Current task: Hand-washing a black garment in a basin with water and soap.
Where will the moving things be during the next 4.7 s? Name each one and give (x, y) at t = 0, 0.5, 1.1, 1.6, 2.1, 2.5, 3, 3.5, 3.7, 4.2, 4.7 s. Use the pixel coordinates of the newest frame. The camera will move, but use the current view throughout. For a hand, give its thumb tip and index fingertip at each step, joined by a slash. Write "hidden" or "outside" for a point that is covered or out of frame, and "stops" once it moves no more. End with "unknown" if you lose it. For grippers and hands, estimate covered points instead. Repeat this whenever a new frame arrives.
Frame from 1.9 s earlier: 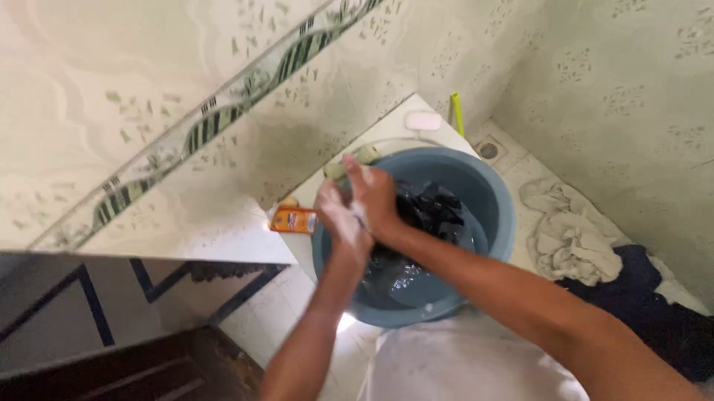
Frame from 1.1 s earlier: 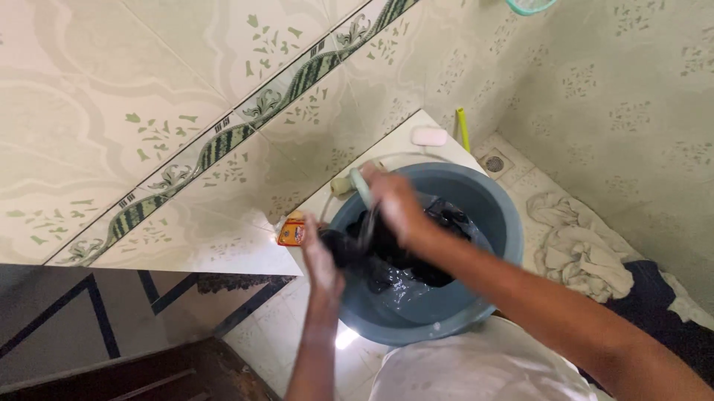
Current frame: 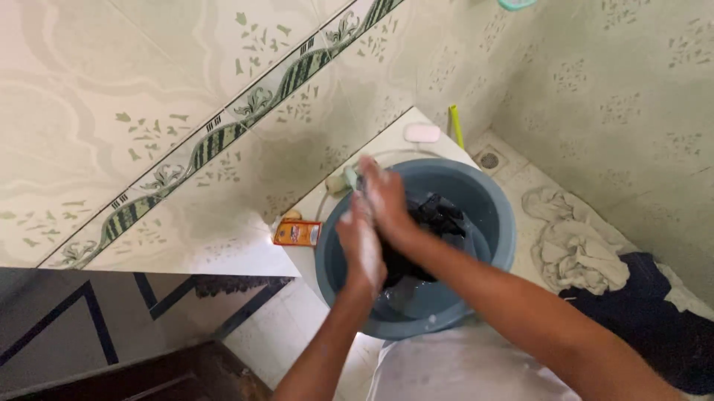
black garment: (413, 243) (383, 243) (366, 234) (393, 238) (356, 239) (333, 217) (373, 214) (380, 202) (378, 209) (359, 224) (414, 226)
left hand: (346, 192)/(363, 201) (348, 216)/(339, 195) (269, 179)/(269, 193) (375, 239)/(366, 228) (323, 260)/(317, 226) (285, 223)/(301, 174) (280, 224)/(275, 186) (272, 207)/(281, 194) (244, 205)/(260, 190) (271, 197)/(291, 191) (361, 228)/(353, 222)
right hand: (357, 181)/(360, 204) (375, 157)/(371, 192) (372, 200)/(373, 207) (386, 191)/(381, 186) (386, 249)/(384, 208) (375, 248)/(374, 210) (426, 145)/(412, 128) (447, 110)/(431, 97) (451, 149)/(438, 133) (388, 237)/(379, 198) (416, 166)/(403, 169)

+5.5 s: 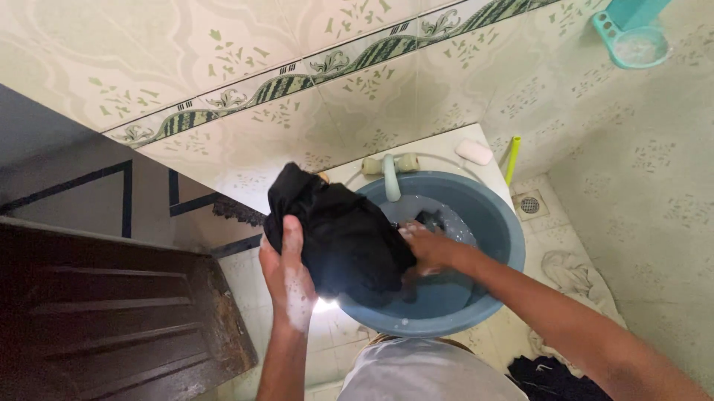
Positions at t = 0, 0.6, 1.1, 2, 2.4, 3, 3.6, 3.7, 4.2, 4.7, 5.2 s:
black garment: (340, 236) (395, 213) (403, 222) (393, 237) (397, 237) (432, 222) (420, 244) (421, 245) (436, 243) (409, 259) (381, 263)
left hand: (288, 217)/(294, 199) (332, 213)/(331, 203) (403, 256)/(400, 233) (377, 227)/(355, 217) (411, 204)/(385, 204) (378, 213)/(374, 198) (363, 212)/(363, 218) (366, 214)/(366, 219) (384, 231)/(398, 245) (384, 250)/(385, 244) (338, 249)/(357, 241)
right hand: (413, 285)/(394, 234) (461, 182)/(453, 168) (428, 183)/(420, 181) (413, 225)/(442, 196) (393, 267)/(406, 214) (490, 169)/(481, 156) (401, 231)/(386, 243) (398, 225)/(385, 240) (390, 235)/(393, 248) (393, 228)/(402, 220) (333, 195)/(323, 189)

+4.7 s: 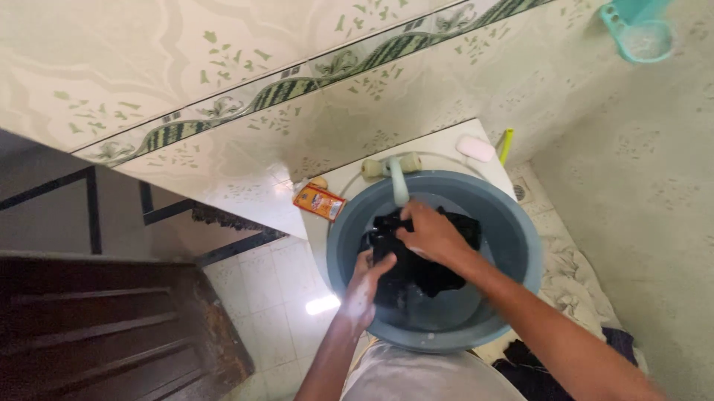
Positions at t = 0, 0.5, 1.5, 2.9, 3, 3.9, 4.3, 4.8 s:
black garment: (415, 262) (387, 269) (417, 240) (423, 234) (389, 254) (400, 256) (418, 240) (393, 251)
small yellow soap piece: (318, 182) (315, 180) hidden hidden hidden hidden hidden (408, 216)
left hand: (390, 255)/(388, 246) (341, 256)/(360, 246) (326, 249)/(351, 231) (317, 258)/(353, 243) (311, 255)/(357, 238) (314, 261)/(379, 251) (307, 256)/(353, 246) (350, 247)/(361, 240)
right hand: (396, 230)/(405, 221) (326, 193)/(314, 187) (354, 261)/(340, 248) (367, 260)/(355, 250) (369, 231)/(362, 222) (366, 232)/(358, 229) (361, 259)/(352, 248) (407, 193)/(396, 200)

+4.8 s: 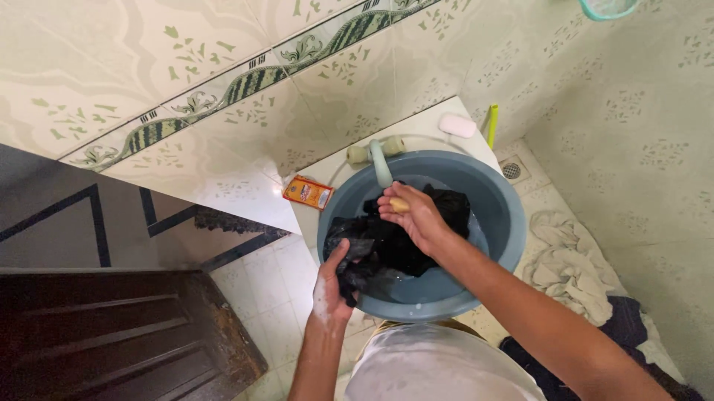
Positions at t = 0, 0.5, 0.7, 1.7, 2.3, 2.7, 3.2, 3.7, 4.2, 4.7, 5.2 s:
black garment: (390, 243) (415, 230) (418, 230) (421, 229) (389, 247) (394, 246) (415, 230) (414, 231) (405, 233) (396, 245) (387, 251)
small yellow soap piece: (398, 205) hidden hidden hidden (412, 229) (423, 210) hidden hidden hidden hidden (413, 211)
left hand: (347, 243)/(358, 236) (367, 268)/(365, 237) (361, 271)/(362, 252) (348, 247)/(361, 230) (343, 249)/(358, 246) (361, 262)/(378, 252) (373, 275)/(380, 249) (378, 286)/(387, 260) (348, 278)/(363, 255) (337, 274)/(349, 247) (370, 260)/(382, 244)
right hand: (398, 185)/(389, 193) (362, 223)/(354, 218) (370, 225)/(361, 222) (361, 240)/(353, 231) (413, 204)/(400, 211) (425, 190)/(411, 201) (371, 236)/(365, 233) (372, 234)/(360, 228) (368, 268)/(354, 259) (362, 253)/(350, 243) (407, 191)/(399, 197)

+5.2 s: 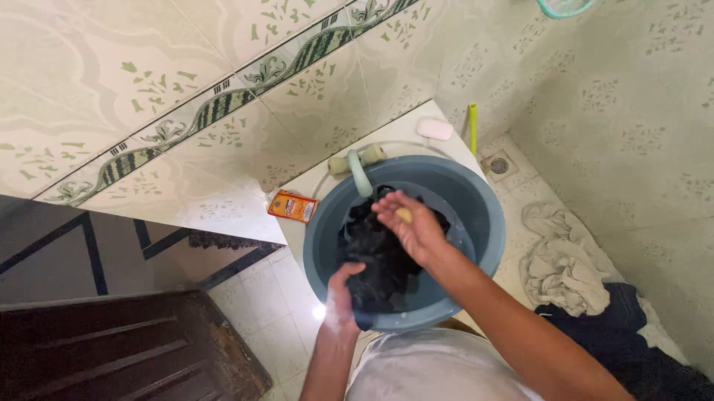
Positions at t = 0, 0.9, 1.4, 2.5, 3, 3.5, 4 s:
black garment: (379, 256) (352, 243) (362, 235) (412, 227) (392, 226) (375, 238) (386, 248)
left hand: (363, 267)/(374, 250) (299, 285)/(293, 246) (301, 234)/(314, 215) (332, 242)/(358, 221) (320, 243)/(343, 238) (322, 249)/(335, 237) (365, 278)/(362, 264)
right hand: (397, 195)/(389, 201) (380, 223)/(381, 205) (407, 219)/(397, 199) (334, 230)/(322, 210) (339, 258)/(340, 254) (384, 200)/(378, 196) (360, 228)/(351, 226)

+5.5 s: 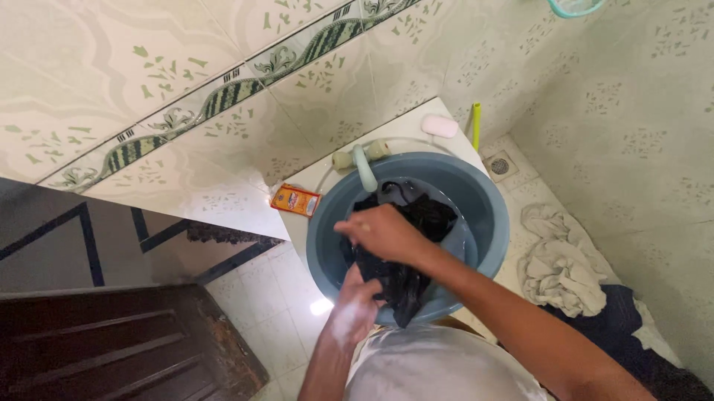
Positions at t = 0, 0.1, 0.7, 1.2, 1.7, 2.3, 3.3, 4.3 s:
black garment: (402, 256) (387, 257) (409, 232) (403, 230) (372, 247) (377, 234) (361, 247) (381, 224)
left hand: (383, 281)/(382, 251) (363, 276)/(365, 249) (366, 265)/(376, 252) (371, 290)/(375, 280) (366, 274)/(367, 252) (350, 263)/(350, 250) (357, 270)/(357, 257) (343, 224)/(352, 218)
right hand: (344, 229)/(346, 235) (356, 205)/(364, 218) (360, 230)/(358, 234) (368, 249)/(365, 251) (387, 265)/(388, 249) (434, 263)/(429, 259) (329, 179)/(320, 176) (358, 223)/(355, 209)

